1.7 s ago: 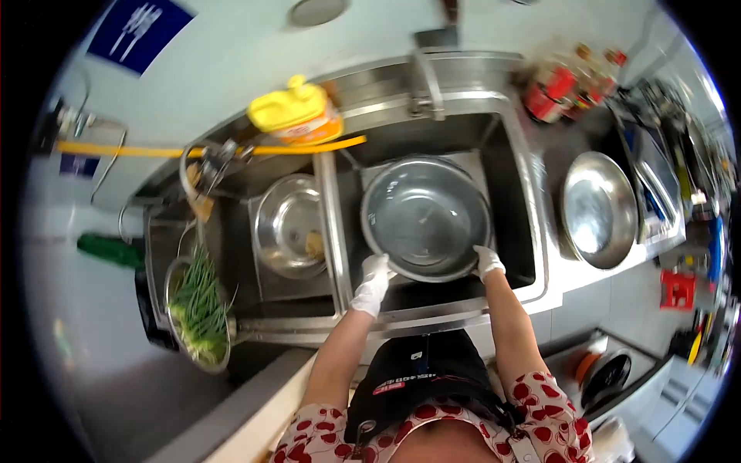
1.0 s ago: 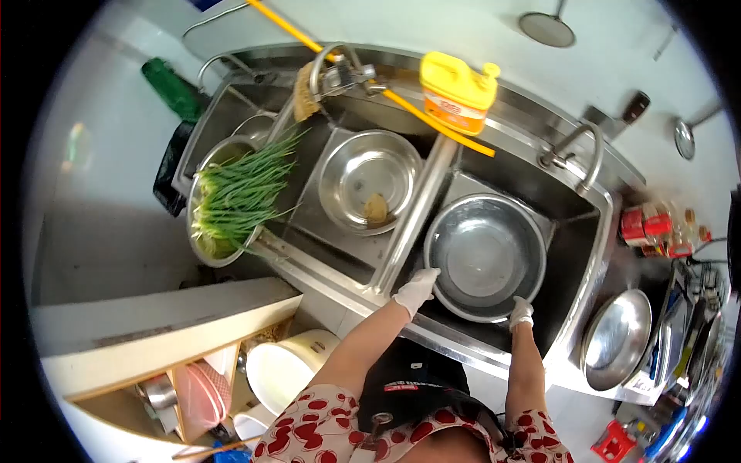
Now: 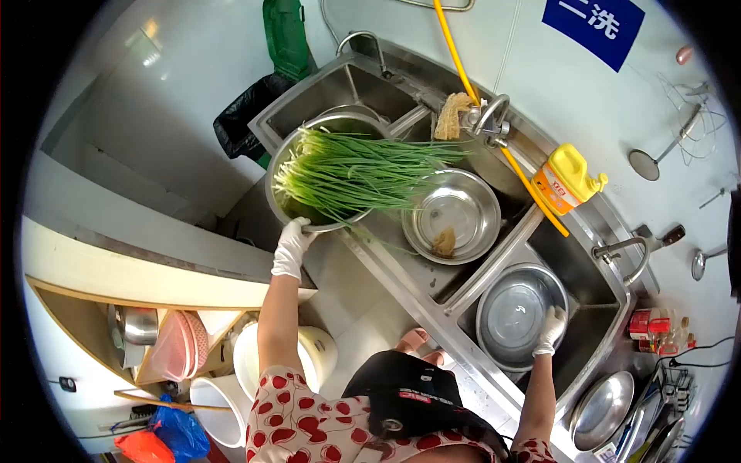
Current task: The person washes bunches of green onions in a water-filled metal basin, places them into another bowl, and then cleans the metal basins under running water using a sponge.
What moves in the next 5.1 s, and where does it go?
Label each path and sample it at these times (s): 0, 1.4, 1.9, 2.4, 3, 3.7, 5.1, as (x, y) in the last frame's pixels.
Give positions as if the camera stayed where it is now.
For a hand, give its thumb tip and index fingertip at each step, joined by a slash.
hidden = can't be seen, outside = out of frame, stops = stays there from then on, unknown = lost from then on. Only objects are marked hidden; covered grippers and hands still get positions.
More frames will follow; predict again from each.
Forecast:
deep steel bowl: (328, 171) (586, 348) (613, 355) (631, 349) (636, 334) (582, 352) outside
bunch of green onions: (357, 172) (625, 359) (643, 306) (651, 298) (648, 269) (623, 371) outside
left hand: (307, 217)/(310, 218) (636, 313)/(617, 316) (643, 301)/(631, 321) (649, 325)/(636, 348) (646, 314)/(632, 334) (638, 329)/(618, 328) outside
right hand: (550, 308)/(554, 307) (592, 412)/(590, 410) (631, 400)/(657, 385) (633, 397)/(657, 392) (640, 376)/(672, 370) (593, 429)/(607, 423) outside

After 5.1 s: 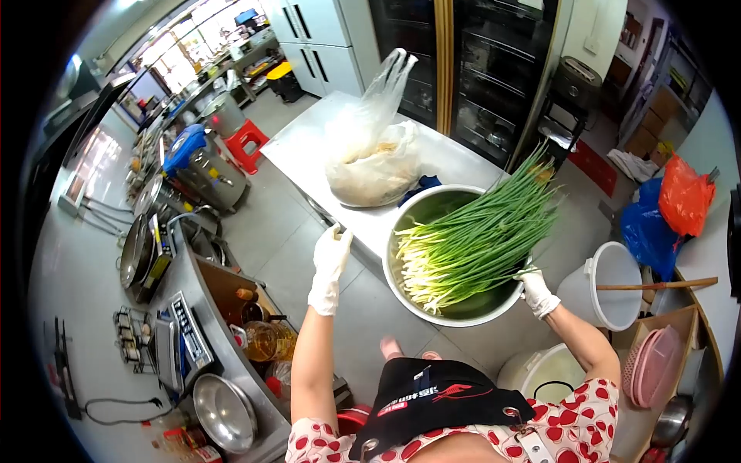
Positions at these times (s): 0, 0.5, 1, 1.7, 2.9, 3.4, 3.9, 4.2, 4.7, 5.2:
deep steel bowl: (455, 256) (455, 244) (446, 231) (434, 208) stops
bunch of green onions: (477, 240) (473, 225) (465, 215) (450, 178) (460, 144) (435, 155) (437, 169) stops
translucent plastic bag of food: (373, 162) (373, 148) (345, 145) (311, 134) stops
left hand: (350, 231)/(337, 226) (360, 140)/(353, 141) (314, 110)/(319, 115) (287, 115)/(280, 108) (439, 148)/(446, 146) (401, 168)/(394, 162) (388, 188)/(382, 192) (402, 212)/(403, 212) (420, 206)/(411, 186) (424, 209)/(423, 186)
right hand: (515, 277)/(519, 271) (509, 260)/(508, 251) (497, 249)/(498, 241) (468, 224)/(468, 232) (449, 169)/(456, 165) (471, 173)/(479, 171) (465, 214)/(466, 219) (461, 216)/(457, 205) (454, 221)/(463, 208) (440, 220)/(438, 200)

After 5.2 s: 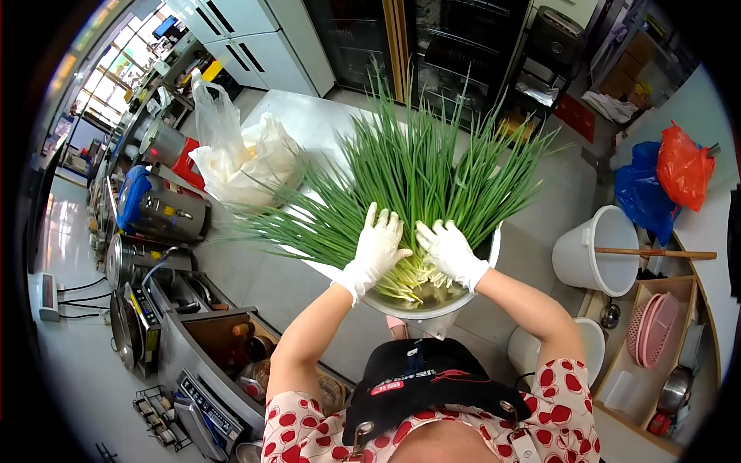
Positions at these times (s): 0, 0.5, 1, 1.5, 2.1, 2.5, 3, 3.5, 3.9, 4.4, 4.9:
bunch of green onions: (411, 194) (391, 198) (391, 198) (391, 198) (391, 198) hidden hidden hidden hidden hidden hidden
left hand: (407, 251)/(401, 220) (405, 307)/(404, 269) (398, 308)/(398, 284) (384, 403)/(369, 397) outside outside outside outside outside outside outside
right hand: (428, 258)/(422, 233) (439, 307)/(436, 273) (451, 301)/(434, 277) (369, 282)/(369, 278) outside outside outside outside outside outside outside

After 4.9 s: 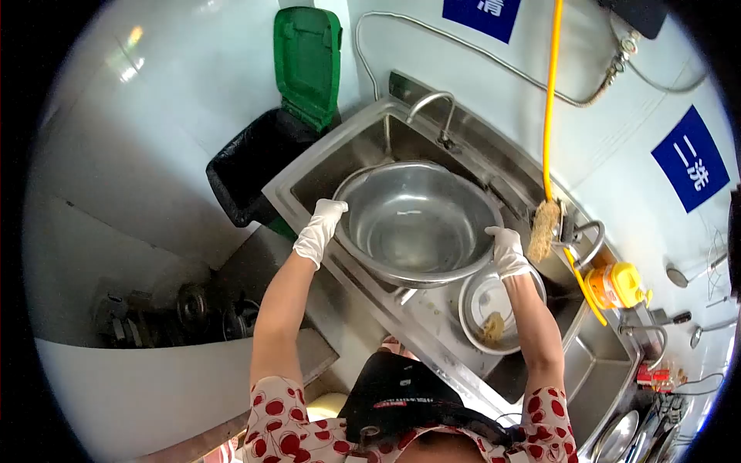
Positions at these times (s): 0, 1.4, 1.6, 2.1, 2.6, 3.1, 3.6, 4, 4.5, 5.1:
large steel basin: (417, 225) (410, 195) (427, 199) (440, 188) (448, 192) (425, 186) (475, 251) (516, 282) (501, 309) (510, 246)
left hand: (348, 204)/(341, 208) (359, 234)/(358, 236) (373, 240)/(375, 240) (389, 231)/(394, 233) (405, 234)/(406, 235) (385, 197)/(379, 198) (381, 213)/(365, 201) (394, 274)/(385, 263) (424, 372)/(408, 351) outside/(352, 454)
right hand: (486, 227)/(487, 231) (460, 169)/(460, 159) (472, 171)/(472, 159) (483, 164)/(482, 154) (479, 167)/(481, 154) (474, 236)/(482, 230) (558, 321)/(575, 330) (590, 340)/(605, 342) (580, 345)/(591, 350) (573, 308)/(568, 300)

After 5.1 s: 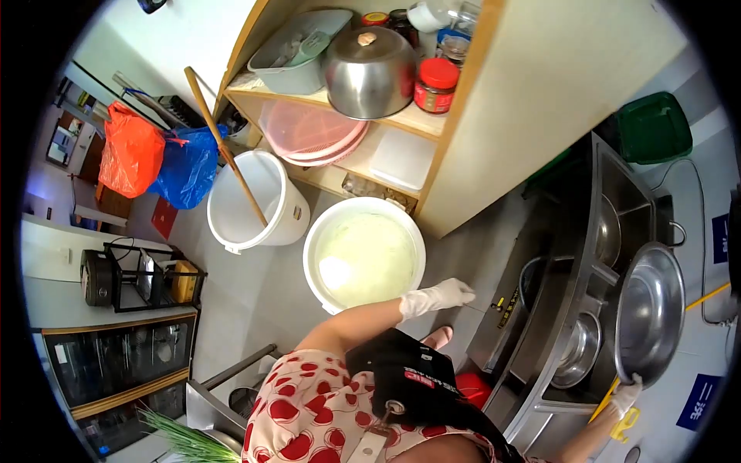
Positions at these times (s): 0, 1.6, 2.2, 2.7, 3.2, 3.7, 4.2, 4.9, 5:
large steel basin: (650, 314) (307, 232) hidden hidden hidden hidden hidden hidden hidden
smaller shiny steel basin: (575, 350) (575, 350) (575, 350) (567, 347) (603, 353) (606, 360) (610, 357) stops
small tan sponge: (553, 352) (553, 352) (553, 352) (557, 352) (584, 362) (610, 372) (606, 386) hidden hidden
left hand: (473, 297)/(472, 295) (357, 281)/(353, 281) (582, 339)/(583, 333) (573, 318)/(572, 308) (609, 339)/(609, 339) (610, 359)/(612, 358) (614, 351)/(615, 351) (612, 345)/(614, 341) (610, 347)/(613, 344)
right hand: (633, 376)/(631, 373) (522, 352)/(520, 349) (576, 387)/(574, 386) (563, 351)/(566, 349) (627, 380)/(633, 381) (618, 376)/(625, 371) (616, 390)/(620, 390) (614, 355)/(612, 348) (618, 358)/(620, 351)

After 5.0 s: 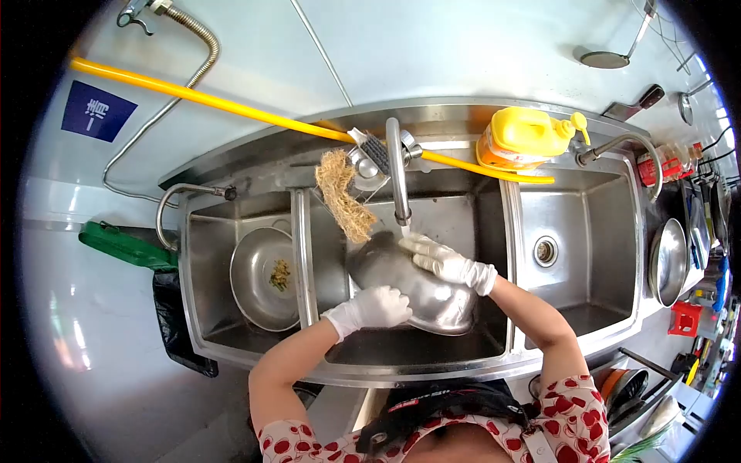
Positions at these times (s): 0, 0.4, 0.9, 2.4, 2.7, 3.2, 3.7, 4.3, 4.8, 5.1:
smaller shiny steel basin: (413, 285) (442, 302) (401, 261) (386, 281) (394, 293) (424, 288) (440, 292) (453, 294) (433, 253) (457, 258)
small tan sponge: hidden hidden hidden (427, 179) (397, 225) (397, 225) (397, 225) (395, 234) (347, 266) (286, 308)
left hand: (402, 312)/(395, 313) (408, 334)/(400, 331) (370, 291)/(365, 296) (342, 292)/(344, 287) (349, 308)/(350, 298) (364, 315)/(365, 309) (367, 253)/(356, 251) (398, 230)/(395, 223) (366, 287)/(362, 288) (304, 302)/(300, 277)
right hand: (413, 263)/(399, 247) (397, 242)/(392, 243) (458, 240)/(455, 234) (410, 185)/(407, 188) (414, 166)/(409, 163) (482, 266)/(486, 255) (496, 284)/(496, 284) (506, 291)/(503, 286) (475, 241)/(473, 239) (495, 251)/(496, 250)

